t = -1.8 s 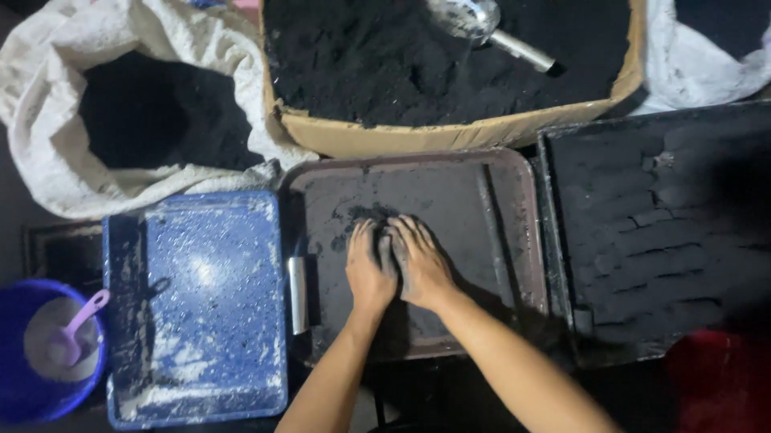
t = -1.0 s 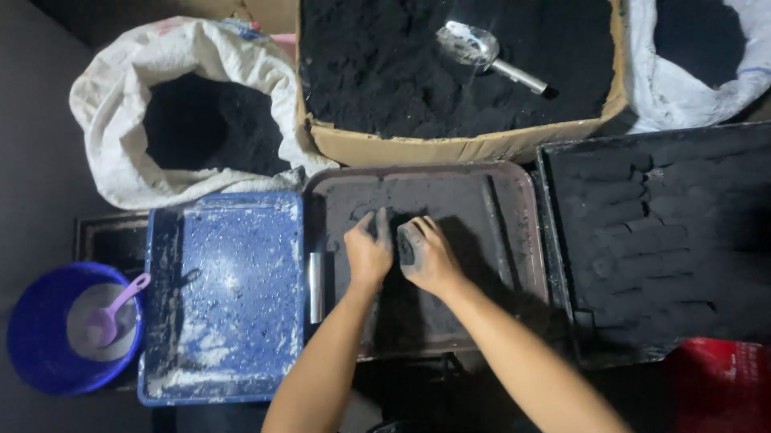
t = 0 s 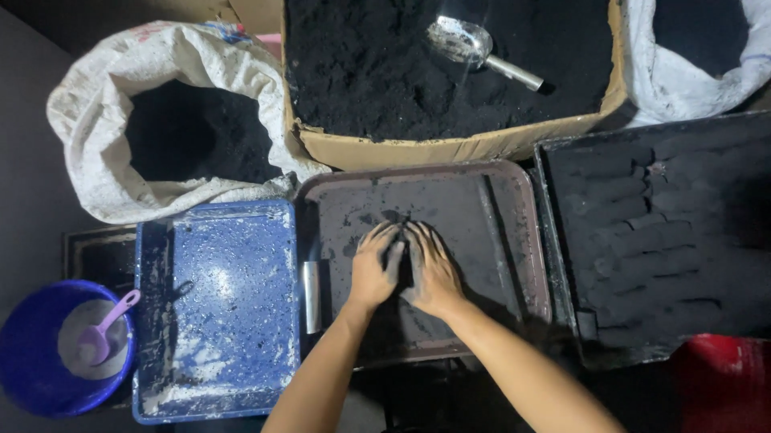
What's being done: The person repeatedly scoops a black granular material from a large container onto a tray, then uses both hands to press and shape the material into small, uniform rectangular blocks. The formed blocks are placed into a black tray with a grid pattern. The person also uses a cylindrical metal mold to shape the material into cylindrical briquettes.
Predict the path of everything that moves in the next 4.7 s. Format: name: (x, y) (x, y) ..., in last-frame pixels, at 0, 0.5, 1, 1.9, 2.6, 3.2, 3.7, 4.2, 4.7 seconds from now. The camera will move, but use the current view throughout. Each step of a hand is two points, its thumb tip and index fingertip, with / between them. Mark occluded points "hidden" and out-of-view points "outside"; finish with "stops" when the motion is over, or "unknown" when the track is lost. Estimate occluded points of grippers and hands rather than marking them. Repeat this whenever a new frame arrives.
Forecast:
left hand: (401, 242)/(401, 229) (396, 248)/(390, 236) (387, 262)/(394, 242) (383, 283)/(375, 238) (407, 313)/(386, 250) (418, 300)/(362, 249) (389, 261)/(384, 231) (384, 246)/(379, 217) (380, 212)/(395, 200)
right hand: (407, 290)/(405, 230) (411, 275)/(404, 247) (398, 323)/(419, 256) (402, 272)/(396, 236) (399, 279)/(406, 243) (432, 234)/(432, 214) (417, 264)/(418, 234) (396, 302)/(389, 249) (413, 326)/(412, 272)

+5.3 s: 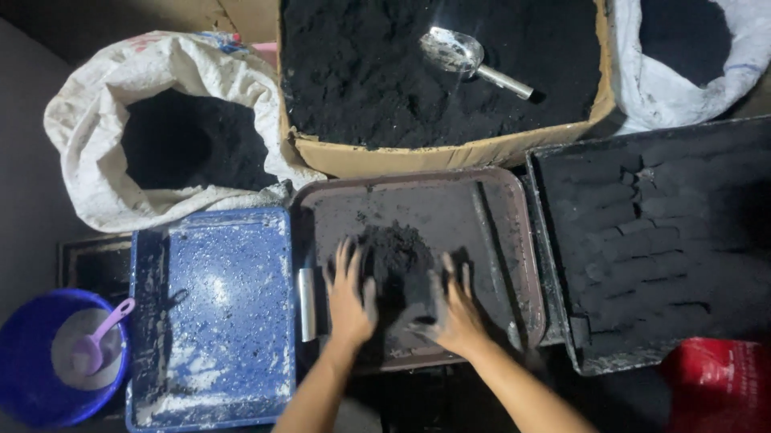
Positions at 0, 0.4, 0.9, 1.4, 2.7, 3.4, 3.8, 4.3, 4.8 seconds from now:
cylindrical metal mold: (307, 304) (307, 304) (307, 304) (300, 309) (411, 362) (410, 364) (385, 340) (378, 328) (384, 310)
small pile of black powder: (396, 262) (391, 254) (385, 246) (387, 255) stops
left hand: (370, 280)/(364, 249) (389, 275)/(366, 242) (377, 256)/(373, 229) (392, 374)/(382, 332) (398, 386)/(391, 367) (387, 402)/(379, 405) (366, 392)/(361, 386) (345, 324)/(340, 314) (343, 304)/(347, 301)
right hand: (414, 329)/(428, 275) (406, 320)/(397, 271) (391, 252)/(384, 225) (306, 278)/(313, 280) (441, 364)/(446, 355) (443, 337)/(450, 326) (418, 298)/(425, 293) (447, 351)/(430, 339) (394, 367)/(402, 356)

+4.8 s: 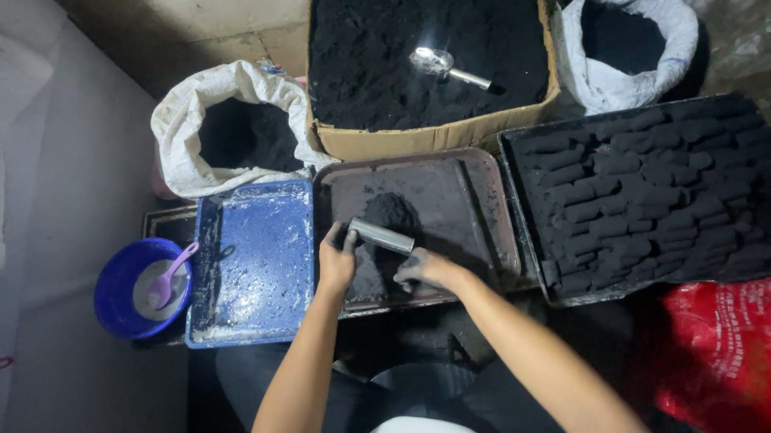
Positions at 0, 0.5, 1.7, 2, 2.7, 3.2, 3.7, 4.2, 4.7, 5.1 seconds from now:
cylindrical metal mold: (382, 236) (393, 233) (431, 231) (437, 224) (452, 210) stops
left hand: (350, 227)/(354, 227) (371, 234)/(367, 227) (419, 246)/(405, 224) (430, 234)/(417, 209) (406, 246)/(380, 212) (379, 233)/(375, 219) (379, 220)/(373, 218) (387, 211)/(386, 213) (389, 235)/(401, 216) (383, 226)/(392, 214)
right hand: (390, 280)/(398, 279) (415, 253)/(419, 234) (446, 228)/(454, 234) (441, 236)/(449, 216) (440, 214)/(451, 198) (440, 214)/(448, 203) (430, 218)/(450, 196) (434, 216)/(444, 208) stops

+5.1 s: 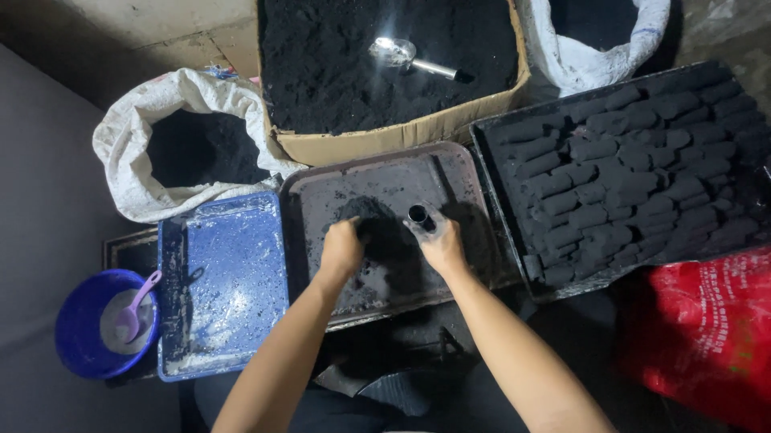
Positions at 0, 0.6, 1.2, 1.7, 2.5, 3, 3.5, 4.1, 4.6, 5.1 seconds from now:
small pile of black powder: (367, 226) (368, 231) (368, 231) (365, 224) (372, 247) (372, 247) (364, 227) (372, 235) (375, 244) (375, 244)
left hand: (355, 235)/(363, 221) (409, 216)/(415, 211) (405, 210)/(419, 199) (362, 249)/(371, 232) (400, 209)/(404, 204) (411, 208)/(418, 206) (381, 268)/(389, 240) (374, 229)/(378, 221) (413, 214)/(415, 206) (407, 199)/(414, 198)
right hand: (407, 221)/(415, 214) (418, 224)/(418, 217) (421, 228)/(420, 220) (416, 224)/(418, 215) (425, 228)/(424, 217) (422, 229)/(421, 224) (413, 219)/(419, 212) (414, 221)/(419, 215) (420, 226)/(419, 221) (419, 226)/(422, 214)

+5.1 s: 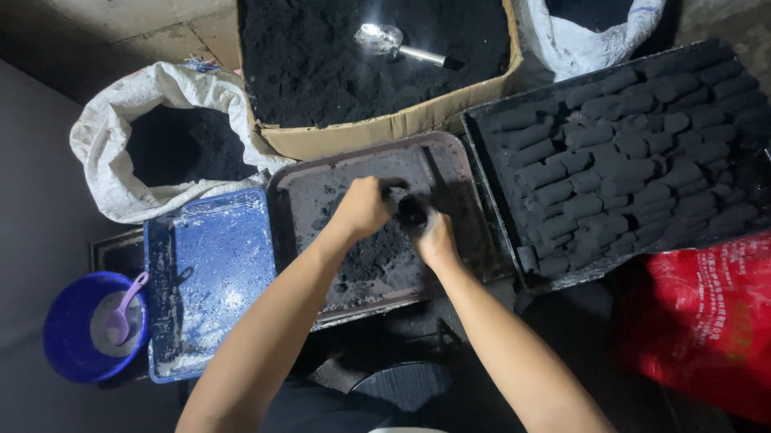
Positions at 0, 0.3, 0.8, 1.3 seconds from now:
small pile of black powder: (363, 243) (358, 220) stops
left hand: (394, 194)/(402, 193) (380, 251)/(324, 226) (361, 268)/(360, 246) (371, 224)/(382, 211)

